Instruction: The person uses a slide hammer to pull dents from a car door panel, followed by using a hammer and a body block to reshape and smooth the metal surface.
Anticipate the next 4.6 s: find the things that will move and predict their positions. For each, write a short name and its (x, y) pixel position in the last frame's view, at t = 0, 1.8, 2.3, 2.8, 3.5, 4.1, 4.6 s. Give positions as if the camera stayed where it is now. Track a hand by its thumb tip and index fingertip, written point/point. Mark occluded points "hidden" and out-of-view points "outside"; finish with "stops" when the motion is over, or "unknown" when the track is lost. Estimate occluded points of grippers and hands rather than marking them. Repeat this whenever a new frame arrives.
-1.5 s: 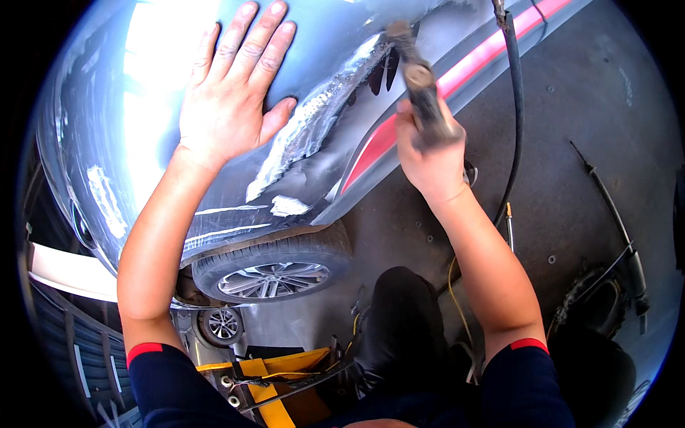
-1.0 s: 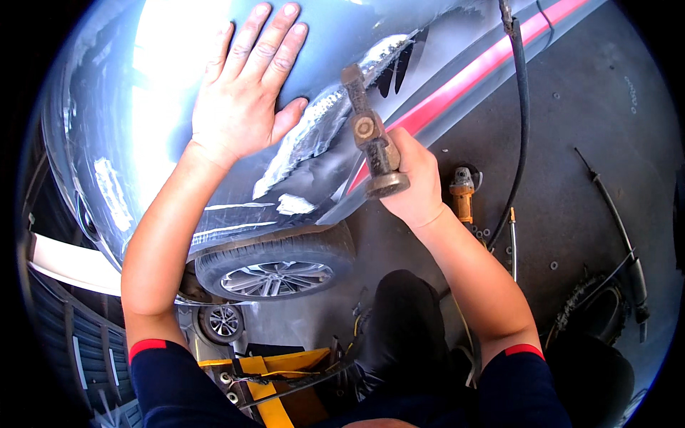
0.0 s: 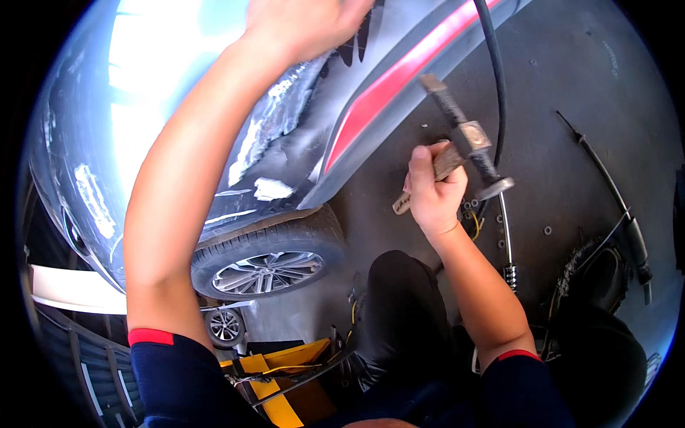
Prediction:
body hammer with wooden handle: (455, 153) (490, 144) (499, 143) (488, 140) (482, 142) (442, 160) (440, 164)
left hand: outside (313, 159)/(332, 112) (344, 108)/(372, 58) (321, 164)/(339, 119) (343, 106)/(366, 51) (316, 156)/(334, 104) (299, 184)/(299, 134)
right hand: (416, 151)/(419, 162) (449, 132)/(447, 150) (457, 133)/(453, 148) (446, 131)/(444, 146) (441, 134)/(440, 150) (405, 159)/(408, 173) (398, 164)/(404, 177)

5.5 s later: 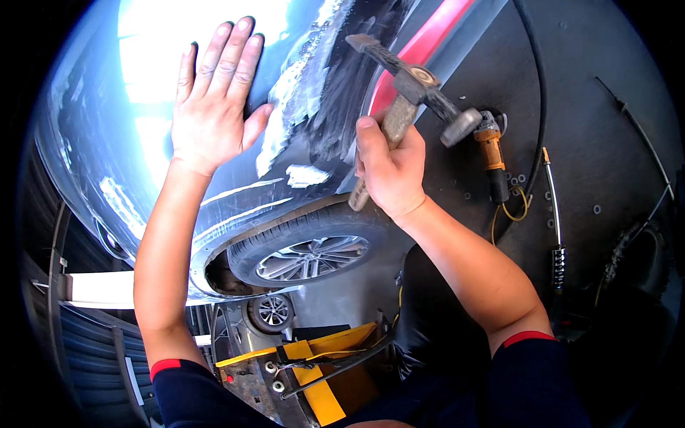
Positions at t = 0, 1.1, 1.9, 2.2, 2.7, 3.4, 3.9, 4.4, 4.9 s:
body hammer with wooden handle: (402, 109) (390, 97) (388, 96) (401, 99) (422, 108) (406, 114) (387, 116) (384, 127) (388, 134)
right hand: (359, 121)/(362, 132) (355, 112)/(361, 124) (357, 112)/(363, 127) (358, 115)/(360, 125) (361, 114)/(366, 125) (356, 128)/(362, 136) (353, 132)/(359, 143) (350, 147)/(356, 153) (367, 156)/(368, 164)

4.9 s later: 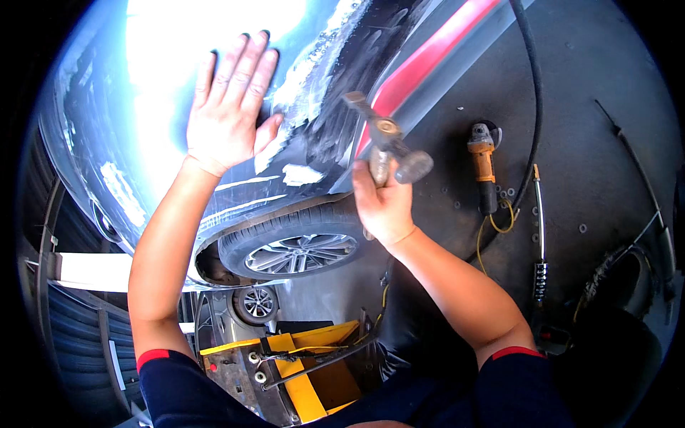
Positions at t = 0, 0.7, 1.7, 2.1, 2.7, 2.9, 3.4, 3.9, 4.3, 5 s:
body hammer with wooden handle: (383, 142) (506, 134) (504, 156) (407, 155) (337, 185) (299, 216) (548, 243) (552, 200) (539, 171) (539, 171)
chrome slide hammer dent puller with brass tip: (542, 248) (542, 248) (542, 248) (542, 248) (542, 248) (542, 248) (542, 248) (542, 248) (545, 253) (468, 252)
left hand: (284, 117)/(281, 55) (421, 14)/outside (429, 42)/outside (367, 112)/(362, 60) (379, 128)/(321, 97) (398, 113)/(344, 81) (384, 119)/(322, 96) (375, 125)/(332, 100) (417, 152)/(379, 116) (519, 306)/(520, 314)
right hand: (361, 163)/(362, 169) (458, 130)/(458, 144) (461, 147)/(461, 159) (456, 154)/(459, 167) (440, 166)/(448, 176) (438, 199)/(448, 203) (586, 229)/(593, 216) (582, 197)/(589, 181) (546, 250)/(560, 252) (489, 258)/(501, 267)

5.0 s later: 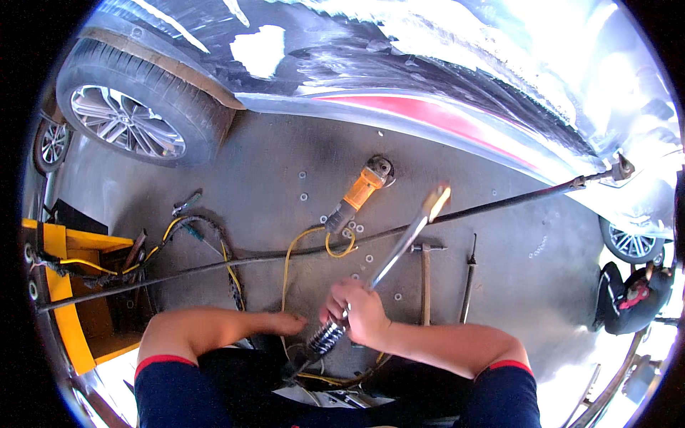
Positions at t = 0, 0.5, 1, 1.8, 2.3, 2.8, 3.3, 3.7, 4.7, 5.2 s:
chrome slide hammer dent puller with brass tip: (362, 294) (317, 251) (330, 242) (336, 249) (337, 242) (321, 233) (335, 257) (348, 251) (348, 255) (331, 236)
left hand: (309, 324)/(303, 328) (308, 359)/(314, 367) (302, 343)/(318, 359) (304, 346)/(320, 343) (300, 335)/(317, 337) (277, 335)/(282, 324) (320, 375)/(330, 374) (316, 361)/(327, 353) (307, 354)/(330, 358) (293, 353)/(303, 353)
right hand: (336, 288)/(343, 302) (268, 263)/(301, 300) (276, 255)/(310, 295) (294, 296)/(290, 282) (293, 281)/(286, 255) (283, 288)/(280, 255) (321, 302)/(305, 281) (335, 277)/(322, 274) (319, 310)/(301, 290) (303, 295)/(298, 275)

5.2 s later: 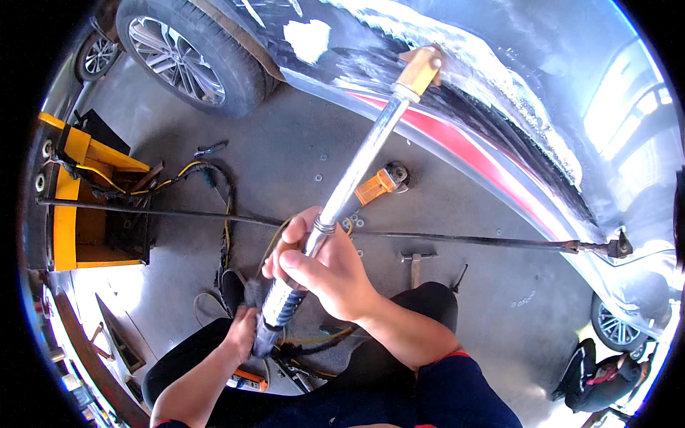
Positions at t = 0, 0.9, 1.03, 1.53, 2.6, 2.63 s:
chrome slide hammer dent puller with brass tip: (329, 217) (346, 231) (349, 231) (355, 221) (328, 220) (329, 221)
left hand: (264, 314)/(273, 317) (280, 331)/(296, 333) (279, 330)/(296, 334) (271, 329)/(285, 332) (264, 316)/(277, 319) (272, 325)/(283, 330)
right hand: (287, 255)/(288, 238) (317, 247)/(309, 252) (314, 254)/(309, 254) (318, 226)/(295, 186) (288, 272)/(290, 248) (290, 277)/(292, 258)

